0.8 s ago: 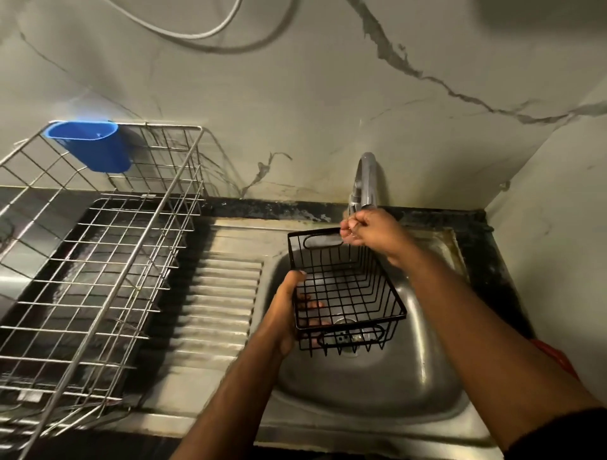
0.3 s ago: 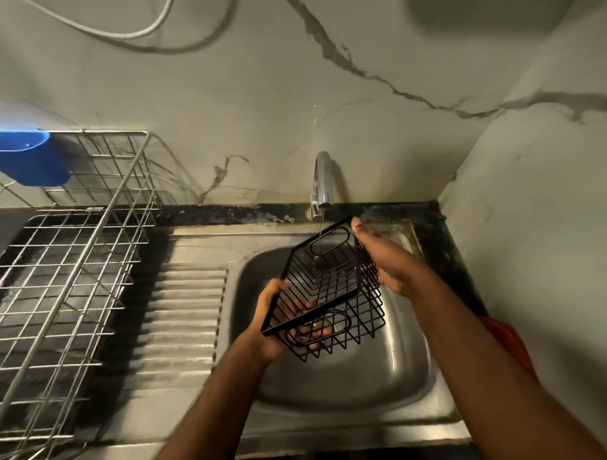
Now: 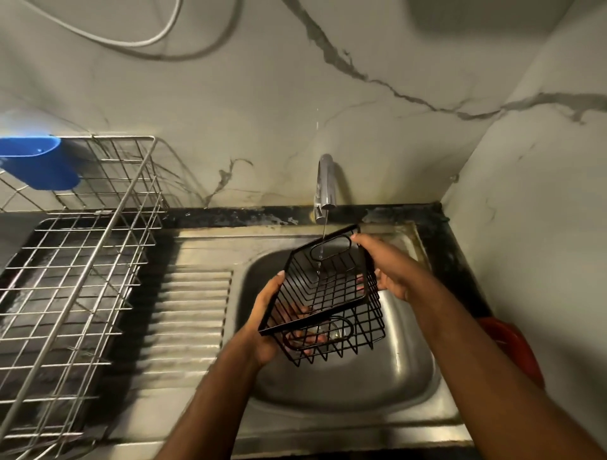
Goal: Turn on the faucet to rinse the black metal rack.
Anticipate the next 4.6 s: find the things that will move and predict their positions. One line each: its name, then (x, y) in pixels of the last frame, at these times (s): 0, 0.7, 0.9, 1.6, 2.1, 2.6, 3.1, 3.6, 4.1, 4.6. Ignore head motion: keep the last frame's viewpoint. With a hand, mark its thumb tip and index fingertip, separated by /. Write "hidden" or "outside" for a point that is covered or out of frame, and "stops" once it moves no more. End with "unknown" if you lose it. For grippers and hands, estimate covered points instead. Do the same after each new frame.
black wire basket rack: (325, 296) (337, 295) (340, 290) (368, 238) (387, 231) (362, 239) (316, 271) (301, 293) (304, 294) (283, 276)
left hand: (288, 276)/(318, 308) (300, 272)/(326, 295) (305, 270)/(324, 284) (314, 267)/(321, 264) (338, 281)/(344, 268) (301, 264)/(306, 256) (261, 298)/(261, 283) (245, 327)/(239, 301) (243, 317)/(246, 306) (208, 308)/(209, 292)
right hand: (350, 234)/(353, 240) (377, 238)/(379, 240) (379, 234)/(392, 227) (406, 240)/(423, 245) (414, 240)/(429, 250) (400, 273)/(404, 276) (367, 305)/(374, 299) (370, 302)/(362, 301) (375, 306)/(362, 303) (364, 294)/(359, 287)

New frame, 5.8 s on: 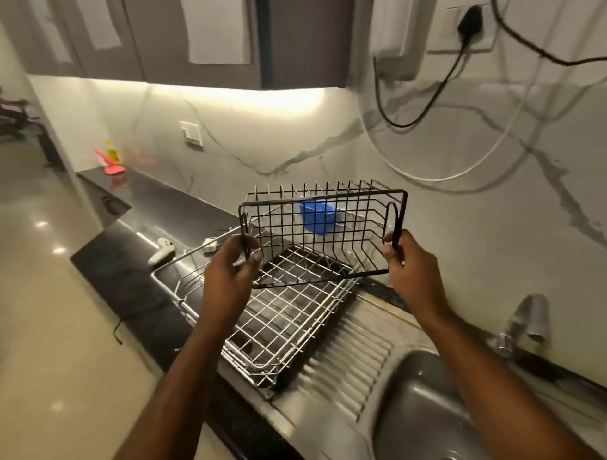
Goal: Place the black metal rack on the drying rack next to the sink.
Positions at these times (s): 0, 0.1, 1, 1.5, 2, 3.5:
black wire basket rack: (322, 233) (312, 240) (376, 261) (392, 277) (364, 236) (292, 289)
left hand: (260, 252)/(262, 242) (246, 256)/(248, 245) (306, 290)/(326, 263) (345, 263)/(333, 275) (324, 248)/(323, 244) (274, 262)/(260, 273)
right hand: (387, 244)/(385, 241) (373, 229)/(366, 235) (432, 269)/(433, 273) (441, 310)/(454, 291) (416, 226)/(433, 254) (305, 254)/(313, 248)

